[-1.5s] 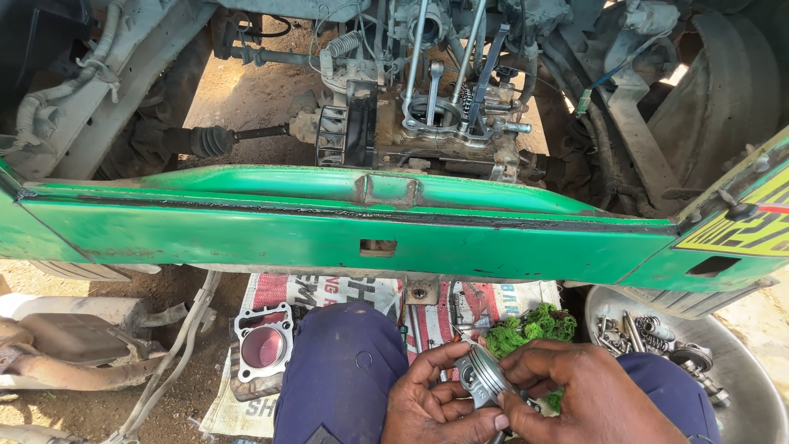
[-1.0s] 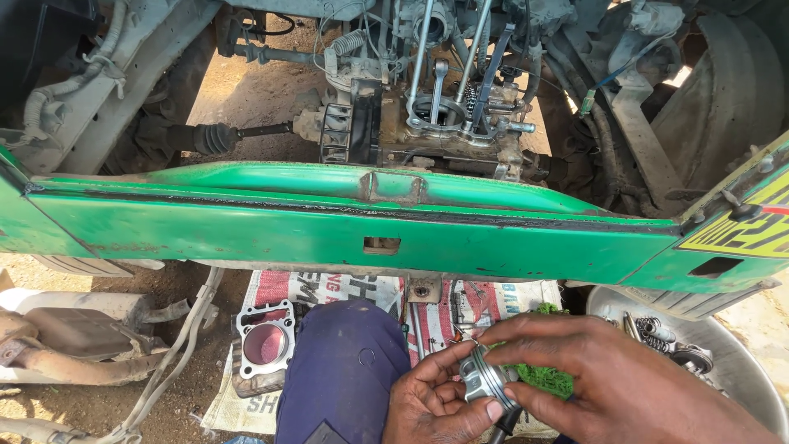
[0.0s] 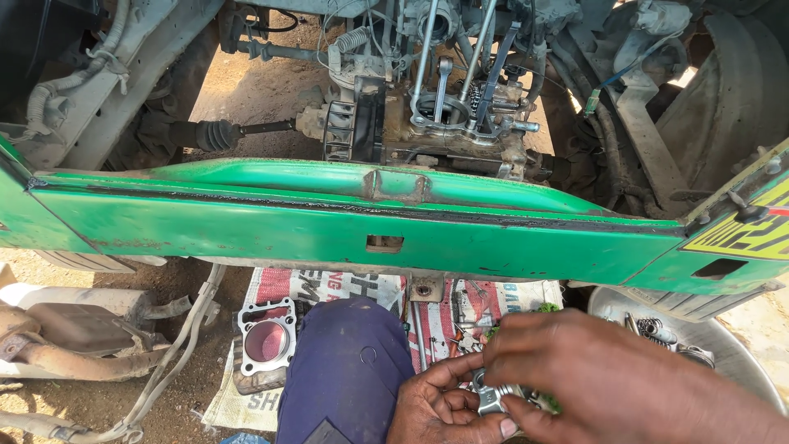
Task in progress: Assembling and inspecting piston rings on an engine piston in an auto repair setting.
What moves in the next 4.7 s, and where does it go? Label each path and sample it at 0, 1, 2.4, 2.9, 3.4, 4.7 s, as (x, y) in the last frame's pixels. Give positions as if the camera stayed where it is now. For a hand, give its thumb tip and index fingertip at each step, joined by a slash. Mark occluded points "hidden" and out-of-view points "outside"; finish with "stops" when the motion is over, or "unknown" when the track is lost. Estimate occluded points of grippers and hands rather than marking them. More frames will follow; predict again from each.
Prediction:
silver engine piston: (493, 395) (497, 382) (466, 384) (472, 377) stops
thin dark piston ring: hidden outside outside outside (630, 421) (524, 400)
left hand: (496, 420)/(487, 362) (478, 387)/(483, 353) (436, 382)/(443, 353) (433, 369)/(450, 349) (431, 369)/(447, 350) (429, 356)/(447, 347)
right hand: (521, 417)/(496, 391) (534, 420)/(472, 355) (747, 432)/(732, 412) outside (686, 428)/(691, 405) (574, 409)/(569, 382)

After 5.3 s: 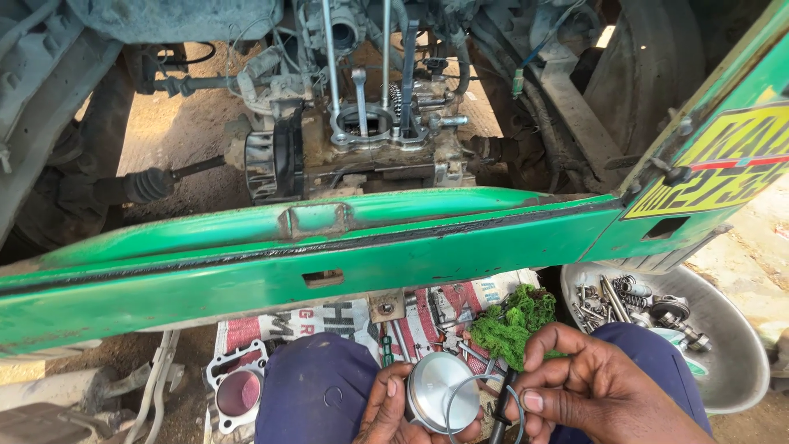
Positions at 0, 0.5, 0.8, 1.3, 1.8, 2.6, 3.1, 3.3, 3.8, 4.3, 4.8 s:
silver engine piston: (441, 393) (427, 375) (431, 368) (437, 374) (437, 372) (433, 368) (436, 370) (435, 370) (438, 375) (427, 379) (410, 389)
thin dark piston ring: (485, 411) (495, 402) (516, 367) (495, 359) (439, 360) (440, 355) (443, 357) (441, 358) (441, 364) hidden hidden
left hand: (394, 383)/(413, 364) (375, 374)/(394, 355) (399, 382)/(403, 343) (399, 369)/(421, 347) (398, 374)/(414, 345) (420, 382)/(409, 343) (420, 385)/(411, 343) (418, 383)/(409, 344) (418, 382)/(407, 343) (396, 380)/(398, 343) (374, 369)/(392, 339)
right hand: (531, 401)/(529, 375) (550, 409)/(530, 404) (557, 383)/(546, 365) (549, 349)/(532, 330) (464, 385)/(456, 354) (462, 405)/(457, 386) (459, 405)/(460, 391) (454, 407)/(456, 393) (457, 408)/(463, 401) (439, 411)/(445, 379) (434, 421)/(425, 374)

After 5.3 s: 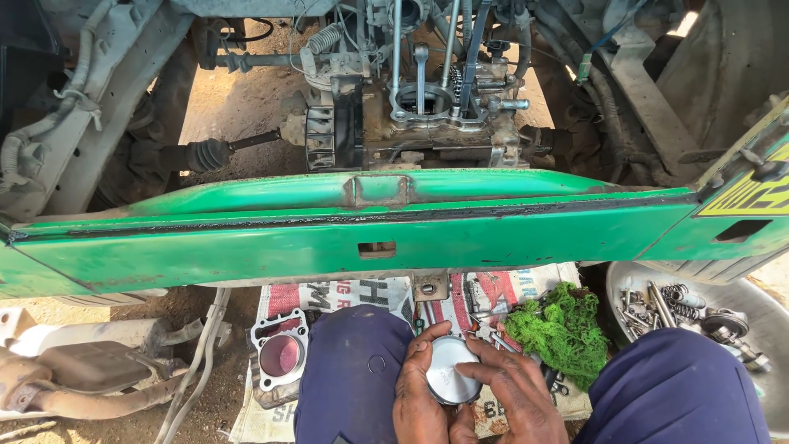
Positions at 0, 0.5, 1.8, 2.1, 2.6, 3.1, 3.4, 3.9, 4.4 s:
silver engine piston: (451, 370) (452, 373) (430, 364) (415, 374) (421, 391) (418, 401) (407, 414) outside outside
left hand: (416, 344)/(444, 325) (415, 348)/(448, 328) (383, 333)/(418, 322) (373, 339)/(401, 331) (378, 352)/(404, 345) (381, 372)/(397, 351) (371, 381)/(389, 357) (403, 438)/(416, 405) outside/(445, 428)
right hand: (466, 408)/(464, 371) (471, 400)/(466, 378) (445, 405)/(464, 338) (430, 413)/(445, 331) (444, 425)/(453, 345) (447, 440)/(463, 376) outside/(466, 398) (465, 437)/(489, 400) outside/(509, 434)

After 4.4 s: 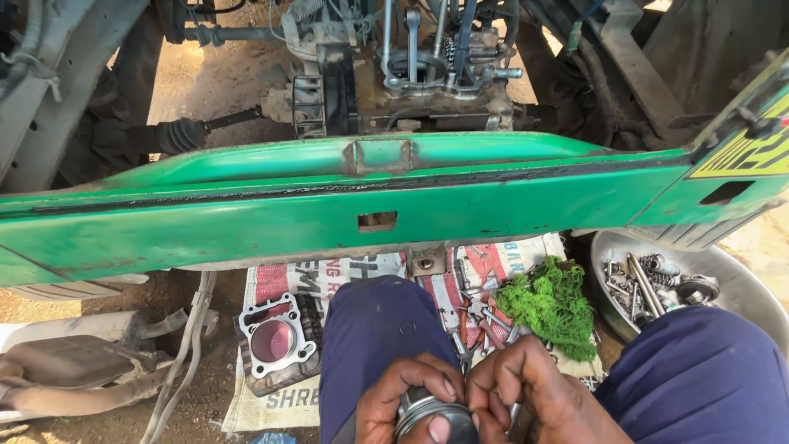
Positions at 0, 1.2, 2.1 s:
silver engine piston: (434, 421) (424, 360) (414, 344)
left hand: (451, 420)/(447, 395) (381, 345)/(402, 309) (436, 376)/(400, 314)
right hand: (482, 420)/(511, 396) (485, 390)/(477, 363) (525, 330)/(510, 310)

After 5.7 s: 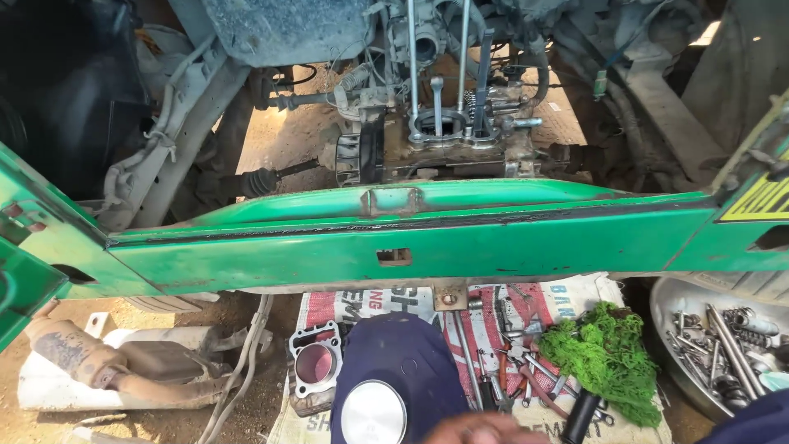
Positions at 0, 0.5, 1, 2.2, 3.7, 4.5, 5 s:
silver engine piston: (374, 414) (374, 414) (376, 395) (381, 404) stops
green-handled screwdriver: hidden hidden hidden (581, 438) hidden (580, 436) (413, 412)

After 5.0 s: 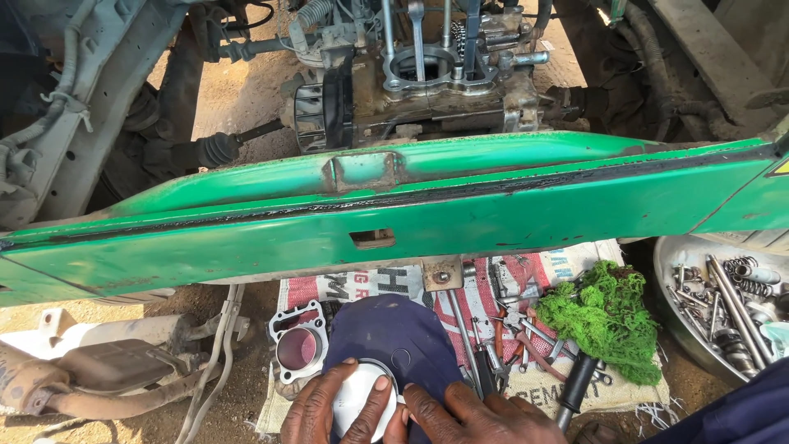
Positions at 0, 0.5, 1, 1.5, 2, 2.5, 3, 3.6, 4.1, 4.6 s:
silver engine piston: (364, 398) (364, 400) (369, 401) (371, 396) (366, 394) (361, 391) (360, 392) (360, 398) (362, 406) (399, 411)
green-handled screwdriver: (402, 400) (405, 401) (411, 408) (409, 399) (403, 395) (403, 392) (400, 395) (513, 402) (600, 407) hidden
left hand: (397, 411)/(388, 380) (399, 411)/(384, 376) (397, 413)/(388, 380) (382, 407)/(391, 374) (377, 407)/(394, 375) (374, 407)/(390, 378) (374, 410)/(392, 378) (398, 423)/(391, 378) (371, 404)/(382, 367) (363, 423)/(388, 370)
right hand: (434, 442)/(415, 395) (438, 435)/(421, 392) (428, 425)/(414, 402) (422, 423)/(416, 392) (408, 420)/(413, 385) (417, 415)/(417, 384) (416, 422)/(409, 388) (453, 399)/(447, 376) (510, 353)/(500, 348) (455, 415)/(432, 355)

